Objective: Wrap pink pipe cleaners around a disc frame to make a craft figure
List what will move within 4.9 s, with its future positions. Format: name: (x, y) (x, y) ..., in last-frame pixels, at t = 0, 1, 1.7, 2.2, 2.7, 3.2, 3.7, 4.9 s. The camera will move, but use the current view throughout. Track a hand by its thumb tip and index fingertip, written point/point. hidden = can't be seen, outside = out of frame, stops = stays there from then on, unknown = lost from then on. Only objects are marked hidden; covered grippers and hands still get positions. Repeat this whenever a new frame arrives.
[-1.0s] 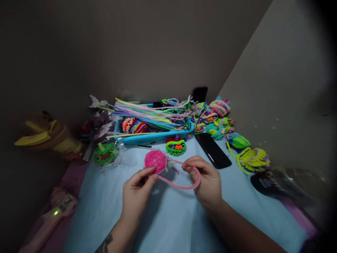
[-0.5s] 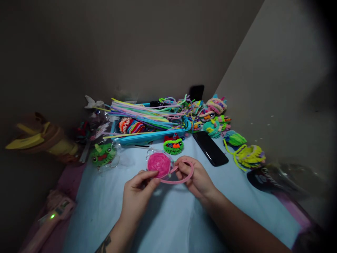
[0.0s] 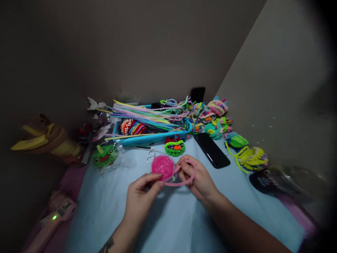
pink woven pipe cleaner disc on a frame: (163, 168) (156, 161) (156, 161) (153, 161) (162, 166) (162, 167) (160, 167) (163, 169)
left hand: (162, 183)/(161, 177) (162, 179)/(154, 162) (161, 179)/(158, 167) (158, 176)/(151, 165) (162, 183)/(165, 173) (161, 177)/(156, 165) (162, 179)/(157, 171) (166, 182)/(163, 176)
right hand: (181, 161)/(180, 166) (178, 168)/(178, 165) (170, 203)/(157, 202) (173, 193)/(168, 194) (171, 169)/(174, 165) (170, 172)/(172, 167) (170, 172)/(169, 167) (170, 174)/(172, 179)

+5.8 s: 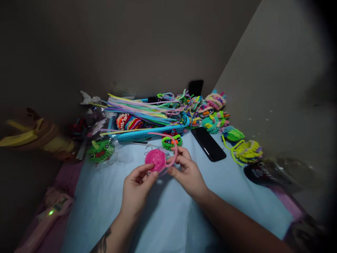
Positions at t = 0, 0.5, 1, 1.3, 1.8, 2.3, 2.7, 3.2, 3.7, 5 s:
pink woven pipe cleaner disc on a frame: (156, 161) (158, 162) (162, 165) (162, 166) (163, 167) (166, 158) (162, 160) (162, 160) (158, 165) (155, 167)
left hand: (157, 172)/(154, 166) (160, 175)/(156, 171) (162, 176)/(157, 172) (161, 176)/(157, 172) (162, 176)/(158, 172) (168, 178)/(164, 169) (162, 174)/(160, 173) (157, 172)/(146, 159) (162, 177)/(158, 171) (160, 177)/(157, 170)
right hand: (167, 167)/(167, 162) (167, 167)/(168, 171) (175, 169)/(174, 168) (175, 171)/(177, 168) (172, 164)/(176, 161) (173, 159)/(181, 156) (171, 162)/(178, 159) (169, 165)/(177, 157) (169, 166)/(172, 154) (164, 168)/(167, 161)

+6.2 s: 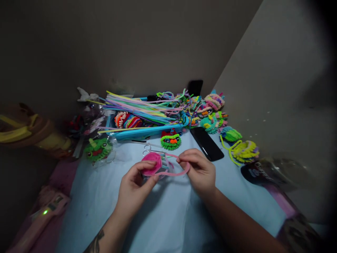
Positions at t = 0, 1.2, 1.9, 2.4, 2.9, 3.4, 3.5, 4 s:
pink woven pipe cleaner disc on a frame: (153, 164) (154, 164) (140, 160) (147, 163) (154, 167) (154, 167) (155, 167) (152, 164)
left hand: (158, 176)/(154, 168) (157, 179)/(160, 177) (147, 170)/(145, 168) (153, 172)/(149, 171) (159, 179)/(158, 180) (160, 180)/(160, 181) (161, 180)/(161, 180) (151, 168)/(146, 162)
right hand: (180, 161)/(179, 159) (163, 177)/(164, 159) (160, 191)/(160, 172) (165, 172)/(166, 170) (163, 170)/(164, 168) (163, 172)/(164, 171) (163, 172)/(165, 172) (163, 174)/(162, 166)

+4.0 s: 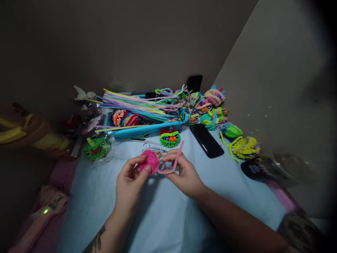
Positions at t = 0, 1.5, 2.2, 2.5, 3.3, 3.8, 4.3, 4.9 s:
pink woven pipe cleaner disc on a frame: (150, 162) (161, 157) (162, 179) (163, 185) (164, 180) (160, 176) (163, 175) (163, 188)
left hand: (150, 166)/(145, 160) (150, 167)/(148, 162) (154, 167)/(154, 175) (157, 172)/(158, 180) (157, 167)/(155, 176) (148, 162)/(147, 171) (149, 161)/(154, 166) (161, 173)/(156, 175)
right hand: (162, 172)/(161, 164) (168, 158)/(168, 164) (168, 160)/(163, 165) (161, 172)/(166, 176) (164, 163)/(167, 169) (170, 160)/(163, 163) (171, 164)/(170, 165) (159, 177)/(161, 178)

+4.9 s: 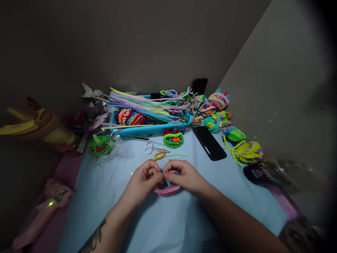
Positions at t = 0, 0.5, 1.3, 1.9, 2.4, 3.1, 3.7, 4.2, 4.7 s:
pink woven pipe cleaner disc on a frame: (166, 187) (168, 190) (163, 190) (161, 157) (155, 162) (161, 172) (165, 157) (158, 160) (158, 162)
left hand: (166, 172)/(160, 173) (167, 174)/(160, 174) (156, 166)/(154, 164) (156, 162)/(151, 153) (158, 165)/(151, 153) (164, 174)/(161, 160) (157, 166)/(153, 153) (163, 171)/(162, 161) (162, 170)/(160, 162)
right hand: (163, 175)/(165, 177) (166, 180)/(167, 181) (166, 173)/(165, 176) (175, 158)/(175, 157) (172, 161)/(172, 158) (170, 165)/(171, 165) (174, 155)/(171, 156) (172, 159)/(171, 157) (164, 167)/(168, 167)

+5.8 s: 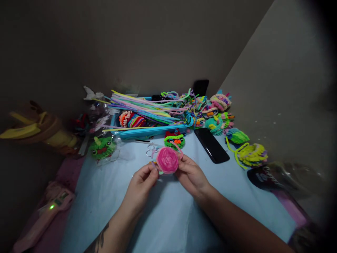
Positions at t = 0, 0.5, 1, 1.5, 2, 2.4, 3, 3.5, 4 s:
pink woven pipe cleaner disc on a frame: (167, 161) (167, 160) (160, 167) (165, 159) (159, 164) (154, 162) (156, 163) (157, 164) (163, 164)
left hand: (158, 168)/(160, 173) (152, 166)/(147, 160) (166, 179)/(154, 157) (162, 170)/(151, 159) (167, 173)/(159, 157) (163, 169)/(153, 157) (164, 171)/(156, 159) (167, 174)/(156, 157) (168, 176)/(160, 161)
right hand: (176, 160)/(176, 159) (177, 160)/(179, 163) (169, 169)/(170, 171) (176, 160)/(175, 162) (168, 165)/(168, 167) (176, 158)/(176, 157) (183, 161)/(178, 158) (177, 166)/(177, 167) (174, 159)/(177, 165)

